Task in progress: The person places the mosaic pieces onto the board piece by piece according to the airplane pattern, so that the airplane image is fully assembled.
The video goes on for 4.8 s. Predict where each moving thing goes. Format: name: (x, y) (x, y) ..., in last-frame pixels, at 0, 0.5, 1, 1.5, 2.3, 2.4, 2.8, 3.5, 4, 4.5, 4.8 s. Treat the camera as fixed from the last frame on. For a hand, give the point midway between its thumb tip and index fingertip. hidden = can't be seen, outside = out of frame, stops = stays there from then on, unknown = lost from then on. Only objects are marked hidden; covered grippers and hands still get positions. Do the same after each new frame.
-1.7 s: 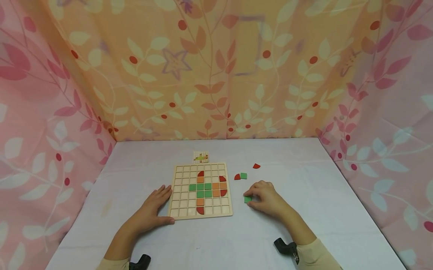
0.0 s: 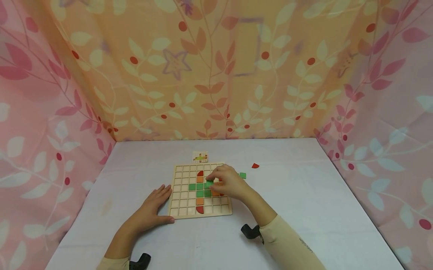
green square tile: (209, 184) (196, 188) (192, 193) stops
right hand: (207, 185) (193, 190) (188, 194) (187, 195) (187, 197) (187, 197) (187, 196) (199, 184) (227, 171) (242, 169) (244, 171)

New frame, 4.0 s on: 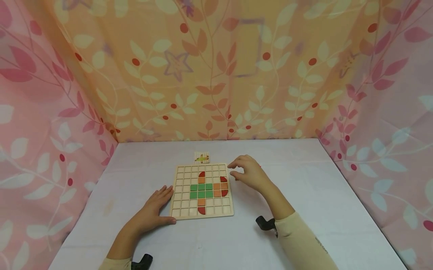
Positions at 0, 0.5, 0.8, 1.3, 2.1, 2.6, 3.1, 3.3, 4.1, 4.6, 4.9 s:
green square tile: (244, 176) (244, 176) (244, 176) (244, 176) (244, 176) (245, 176) (241, 172) (236, 171) (214, 174) (201, 180) (193, 185)
right hand: (228, 172) (244, 170) (245, 171) (242, 176) (242, 178) (242, 177) (239, 173) (234, 172) (211, 176) (198, 181) (190, 186)

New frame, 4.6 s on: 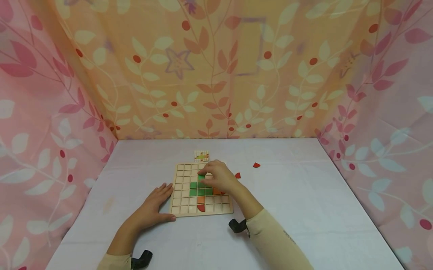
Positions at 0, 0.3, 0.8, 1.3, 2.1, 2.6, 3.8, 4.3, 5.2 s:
green square tile: (201, 178) (193, 182) (187, 190) stops
right hand: (198, 179) (190, 183) (183, 192) (181, 194) (181, 195) (184, 191) (227, 172) (235, 174) (236, 177)

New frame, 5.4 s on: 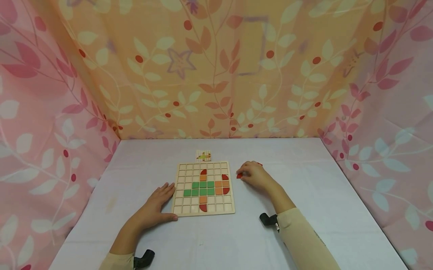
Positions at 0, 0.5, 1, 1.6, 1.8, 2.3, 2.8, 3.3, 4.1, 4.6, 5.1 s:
red quarter-circle tile: (239, 175) (240, 175) (234, 173) (218, 173) (212, 174) (200, 179) (190, 182) (188, 185) stops
right hand: (238, 176) (238, 176) (232, 173) (216, 175) (210, 176) (197, 179) (188, 182) (185, 184) stops

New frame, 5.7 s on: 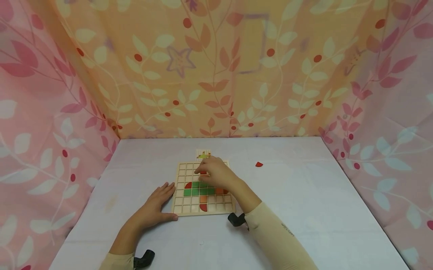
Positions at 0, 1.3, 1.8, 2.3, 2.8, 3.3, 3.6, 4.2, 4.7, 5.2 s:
red quarter-circle tile: (259, 164) (259, 164) (259, 164) (261, 165) (261, 170) (260, 172) (261, 172) (261, 174) (255, 170) (243, 168)
right hand: (195, 177) (255, 163) (256, 167) (258, 168) (260, 171) (258, 174) (259, 174) (260, 177) (253, 173) (241, 170)

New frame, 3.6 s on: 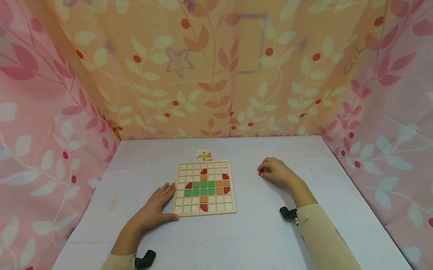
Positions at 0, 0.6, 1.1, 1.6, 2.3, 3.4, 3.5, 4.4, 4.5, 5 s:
red quarter-circle tile: (261, 172) (261, 174) (255, 170) (243, 167) (225, 171) (193, 181) (190, 182) (181, 191) stops
right hand: (259, 174) (260, 176) (254, 172) (241, 170) (223, 173) (190, 183) (188, 184) (177, 193) stops

